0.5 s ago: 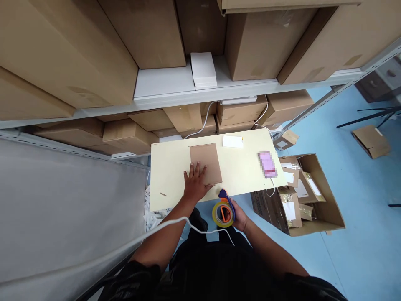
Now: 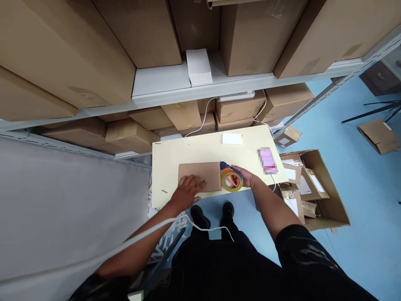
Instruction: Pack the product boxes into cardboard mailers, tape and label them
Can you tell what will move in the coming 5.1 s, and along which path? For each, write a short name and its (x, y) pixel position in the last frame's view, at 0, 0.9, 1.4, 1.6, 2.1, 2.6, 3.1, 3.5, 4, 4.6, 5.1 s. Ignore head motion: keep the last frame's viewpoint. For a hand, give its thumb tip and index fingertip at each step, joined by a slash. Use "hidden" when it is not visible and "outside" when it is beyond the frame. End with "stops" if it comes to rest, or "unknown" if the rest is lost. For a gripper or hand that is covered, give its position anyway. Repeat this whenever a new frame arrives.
brown cardboard mailer box: (200, 177) (199, 170) (199, 170) (199, 169) (198, 169) (200, 171) (206, 176) (204, 170) (204, 172) stops
orange and blue tape dispenser: (231, 177) (220, 190) (227, 192) (234, 189) (245, 169) stops
left hand: (201, 198)/(206, 181) (208, 183)/(201, 167) (206, 184)/(200, 168) (206, 184)/(200, 168) (205, 185)/(200, 169) (186, 182)/(189, 184) (184, 181)/(184, 179) (181, 178)/(180, 173) (174, 184)/(173, 180) (207, 151)/(213, 150) (222, 141)/(226, 142)
right hand: (231, 166)/(226, 174) (225, 181)/(216, 186) (218, 178)/(223, 180) (231, 183)/(238, 189) (237, 174)/(241, 170) (210, 163)/(213, 162) (217, 176)/(222, 175) (217, 166)/(219, 164) (223, 176)/(224, 179) (233, 177)/(233, 181) (253, 157)/(252, 162)

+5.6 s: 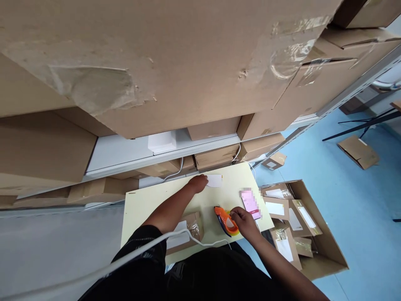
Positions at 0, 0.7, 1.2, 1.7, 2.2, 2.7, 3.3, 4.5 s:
white adhesive label: (214, 181) (221, 182) (227, 179) (235, 189) (221, 190) (174, 228) (139, 248) (151, 244)
left hand: (204, 184)/(206, 186) (220, 180)/(222, 182) (217, 183)/(221, 175) (220, 186)/(223, 176) (203, 184)/(211, 191) (108, 263)/(120, 256) outside/(52, 294) outside
right hand: (231, 212)/(231, 216) (221, 187)/(223, 182) (232, 179)/(233, 184) (242, 187)/(244, 193) (236, 205)/(229, 201) (179, 262)/(166, 262) outside/(114, 282) outside/(113, 300)

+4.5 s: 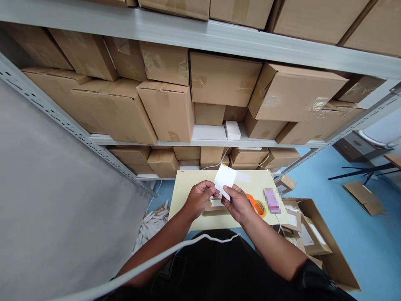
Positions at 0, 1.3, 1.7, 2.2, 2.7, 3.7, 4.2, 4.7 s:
white adhesive label: (225, 181) (218, 204) (213, 197) (197, 196) (199, 195) (220, 197) (222, 197) (221, 200)
left hand: (216, 188)/(215, 190) (216, 199)/(214, 201) (183, 210)/(182, 213) (140, 234)/(139, 238) unknown
right hand: (223, 186)/(223, 186) (219, 196)/(219, 198) (221, 190)/(221, 191) (209, 193)/(210, 194) (212, 198)/(211, 197) (233, 195)/(234, 194) (234, 197)/(233, 197) (234, 201)/(231, 202)

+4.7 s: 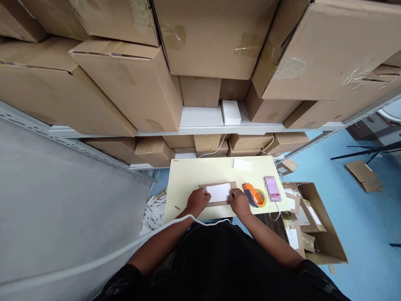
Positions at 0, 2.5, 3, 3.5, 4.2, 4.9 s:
brown cardboard mailer box: (218, 195) (336, 192) (348, 232) (348, 232) hidden hidden
white adhesive label: (219, 192) (341, 191) (354, 233) (354, 233) hidden hidden
left hand: (208, 195)/(207, 199) (340, 177)/(329, 173) (358, 196)/(345, 197) (322, 182)/(312, 185) (242, 215)/(240, 214) outside
right hand: (232, 195)/(229, 196) (386, 217)/(364, 209) (389, 248)/(372, 246) unknown

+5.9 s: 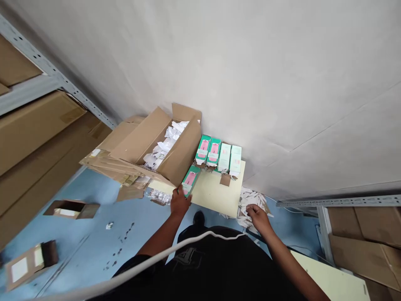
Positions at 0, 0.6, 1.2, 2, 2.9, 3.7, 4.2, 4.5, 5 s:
green product box: (190, 181) (191, 187) (243, 189) outside outside outside outside outside outside
left hand: (190, 195)/(181, 185) (188, 199)/(186, 189) (214, 175)/(224, 177) (363, 291)/(356, 260) outside outside outside outside outside
right hand: (247, 207)/(246, 210) (221, 198)/(223, 198) (258, 199)/(251, 195) outside/(342, 275) outside outside outside outside outside

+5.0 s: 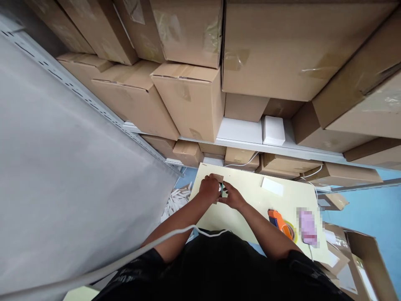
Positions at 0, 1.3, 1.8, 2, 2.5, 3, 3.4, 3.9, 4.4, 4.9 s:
green product box: (221, 190) (215, 195) (209, 199) stops
mint green bottle: (220, 189) (206, 183) (218, 195) (216, 196) (212, 203) (235, 199) (245, 197) (232, 191) (226, 194) (240, 195)
left hand: (219, 195)/(217, 185) (196, 173)/(193, 163) (199, 170)/(206, 158) (196, 186)/(208, 170) (210, 202)/(222, 187) (242, 199)/(234, 185) (249, 198)/(238, 181) (232, 187)/(236, 177) (233, 194)/(226, 183) (238, 192)/(238, 183)
right hand: (218, 200)/(219, 181) (221, 203)/(224, 182) (230, 211)/(214, 198) (218, 216)/(220, 198) (218, 228)/(214, 213) (238, 222)/(248, 204) (247, 223)/(250, 208) (244, 214)/(235, 209) (226, 228)/(240, 209) (246, 222)/(246, 208)

